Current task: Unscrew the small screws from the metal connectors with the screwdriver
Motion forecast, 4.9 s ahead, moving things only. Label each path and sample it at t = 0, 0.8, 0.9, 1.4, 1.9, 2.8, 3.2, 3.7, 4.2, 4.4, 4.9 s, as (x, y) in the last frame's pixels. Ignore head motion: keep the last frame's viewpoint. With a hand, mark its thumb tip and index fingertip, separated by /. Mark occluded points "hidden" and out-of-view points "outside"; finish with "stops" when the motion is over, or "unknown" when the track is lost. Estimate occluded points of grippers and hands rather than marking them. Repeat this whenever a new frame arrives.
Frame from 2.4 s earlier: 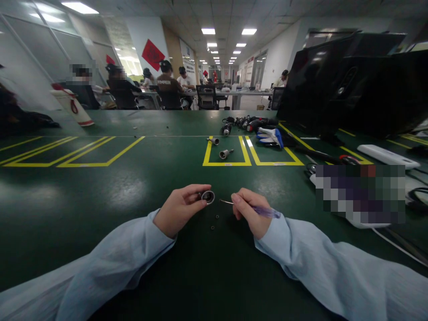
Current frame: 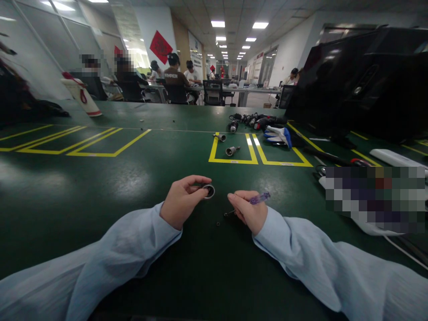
purple-handled screwdriver: (250, 202) (242, 220) (242, 220) (241, 218) (239, 218) (243, 196) (242, 197) (240, 199) (239, 206) stops
right hand: (227, 194)/(240, 213) (221, 206)/(225, 217) (221, 206)/(225, 216) (221, 204)/(224, 215) (219, 206)/(224, 217) (226, 185)/(225, 201) (227, 187)/(223, 202) (224, 188)/(223, 205) (220, 197)/(220, 210) stops

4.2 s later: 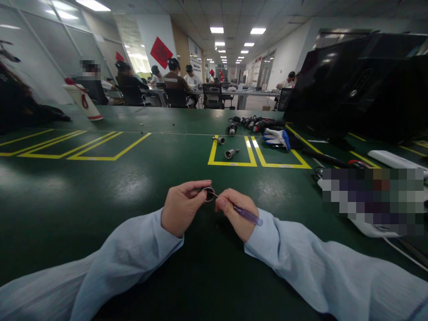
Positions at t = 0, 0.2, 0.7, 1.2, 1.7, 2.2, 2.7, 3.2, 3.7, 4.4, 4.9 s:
purple-handled screwdriver: (237, 209) (237, 209) (236, 211) (245, 206) (241, 216) (251, 214) (240, 187) (229, 182) (233, 182) (231, 190) (230, 192)
round metal connector: (208, 193) (208, 194) (208, 195) (202, 190) (205, 190) (208, 190) (207, 184) stops
left hand: (212, 190)/(213, 183) (212, 191)/(213, 183) (211, 192)/(214, 184) (207, 188)/(207, 181) (208, 191)/(209, 181) (209, 193)/(210, 181) (210, 188)/(208, 176) (211, 185)/(207, 175) (207, 183)/(205, 175) (210, 186)/(207, 174) (210, 186)/(207, 175)
right hand: (218, 200)/(218, 213) (218, 199)/(218, 213) (217, 201)/(218, 214) (223, 195)/(236, 220) (216, 206)/(231, 228) (228, 198)/(236, 223) (225, 176)/(229, 194) (214, 174)/(219, 190) (217, 172)/(221, 190) (215, 180)/(217, 199) (212, 183)/(215, 200)

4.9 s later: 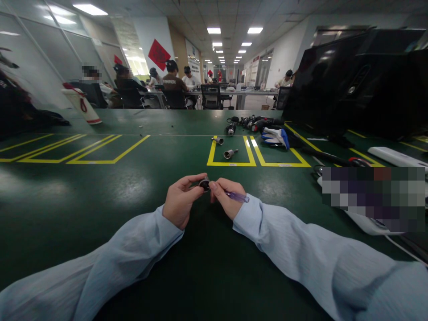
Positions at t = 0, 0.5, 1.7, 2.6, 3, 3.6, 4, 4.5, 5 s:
purple-handled screwdriver: (228, 193) (229, 194) (225, 205) (225, 209) (225, 205) (226, 203) (226, 205) stops
round metal connector: (205, 185) (205, 186) (205, 189) (204, 190) (205, 189) (203, 190) (204, 190) (157, 161) (142, 157)
left hand: (208, 188)/(206, 176) (209, 187)/(207, 177) (207, 188)/(212, 180) (207, 189)/(211, 181) (207, 188)/(211, 181) (207, 187)/(210, 181) (207, 189)/(210, 182) (159, 162)/(159, 154) (143, 159)/(135, 143)
right hand: (211, 184)/(213, 201) (211, 184)/(214, 202) (214, 196)/(216, 194) (214, 200)/(214, 199) (214, 197)/(214, 196) (216, 196)/(215, 196) (215, 196)/(215, 196) (215, 199)/(215, 198) (212, 203)/(212, 201)

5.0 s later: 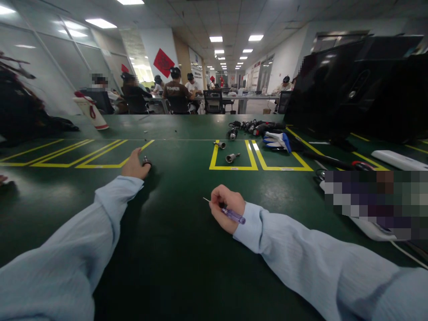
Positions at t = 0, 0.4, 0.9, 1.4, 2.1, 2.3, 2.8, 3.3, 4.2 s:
purple-handled screwdriver: (225, 210) (229, 279) (250, 277) (265, 273) (250, 241) (249, 238) (245, 242) (245, 244) (265, 218)
round metal connector: (231, 158) (231, 158) (231, 158) (224, 166) (224, 220) (227, 218) (223, 211) (221, 206) (221, 210)
left hand: (147, 163)/(140, 148) (214, 252)/(231, 223) (232, 162)/(225, 152) (231, 171)/(227, 165) (225, 226)/(239, 211) (226, 227)/(243, 212) (223, 226)/(234, 212) (223, 225)/(232, 211) (217, 219)/(233, 211)
right hand: (214, 206)/(213, 205) (198, 271)/(199, 262) (226, 269)/(218, 264) (239, 263)/(228, 260) (231, 233)/(231, 227) (230, 231)/(232, 226) (230, 233)/(229, 219) (233, 231)/(228, 217) (244, 207)/(237, 220)

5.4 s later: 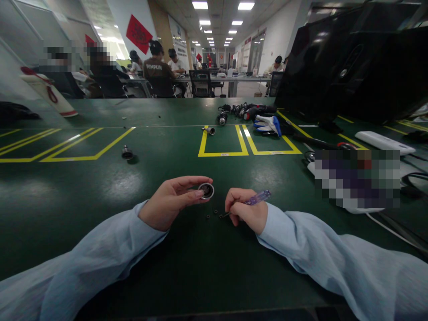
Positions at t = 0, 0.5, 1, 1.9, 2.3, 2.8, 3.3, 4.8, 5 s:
purple-handled screwdriver: (249, 202) (250, 202) (251, 201) (241, 228) (239, 224) (238, 223) (237, 223) (231, 227) (231, 226)
round metal connector: (205, 191) (216, 204) (217, 205) (205, 192) (206, 194) (204, 196) (202, 193) (201, 198) (202, 199)
left hand: (207, 193)/(210, 181) (217, 210)/(220, 188) (217, 209)/(220, 187) (208, 197)/(209, 181) (209, 199)/(210, 182) (208, 202)/(210, 183) (208, 199)/(208, 182) (206, 198)/(208, 186) (206, 198)/(209, 186)
right hand: (233, 210)/(227, 211) (233, 211)/(227, 212) (234, 208)/(229, 209) (225, 212)/(217, 214) (223, 208)/(217, 210) (221, 210)/(215, 213) (221, 208)/(215, 210) (216, 209)/(207, 210) (215, 209)/(208, 210)

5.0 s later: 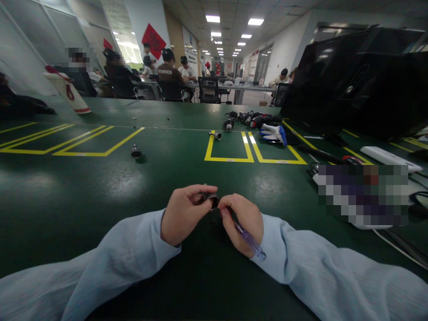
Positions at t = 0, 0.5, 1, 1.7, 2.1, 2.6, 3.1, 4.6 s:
purple-handled screwdriver: (241, 231) (246, 220) (247, 218) (250, 218) (248, 220) (248, 218) (252, 199) (234, 213)
round metal connector: (212, 202) (211, 202) (213, 199) (212, 196) (212, 195) (212, 195) (209, 194) (206, 191)
left hand: (217, 201)/(219, 189) (218, 202)/(219, 190) (219, 202)/(219, 187) (218, 202)/(217, 183) (217, 202)/(217, 183) (218, 201)/(217, 183) (217, 199)/(214, 182) (212, 194)/(210, 182)
right hand: (226, 212)/(219, 213) (226, 209)/(223, 207) (228, 207)/(226, 205) (230, 208)/(228, 205) (229, 208)/(227, 206) (232, 212)/(228, 210) (238, 201)/(235, 199) (219, 201)/(217, 200)

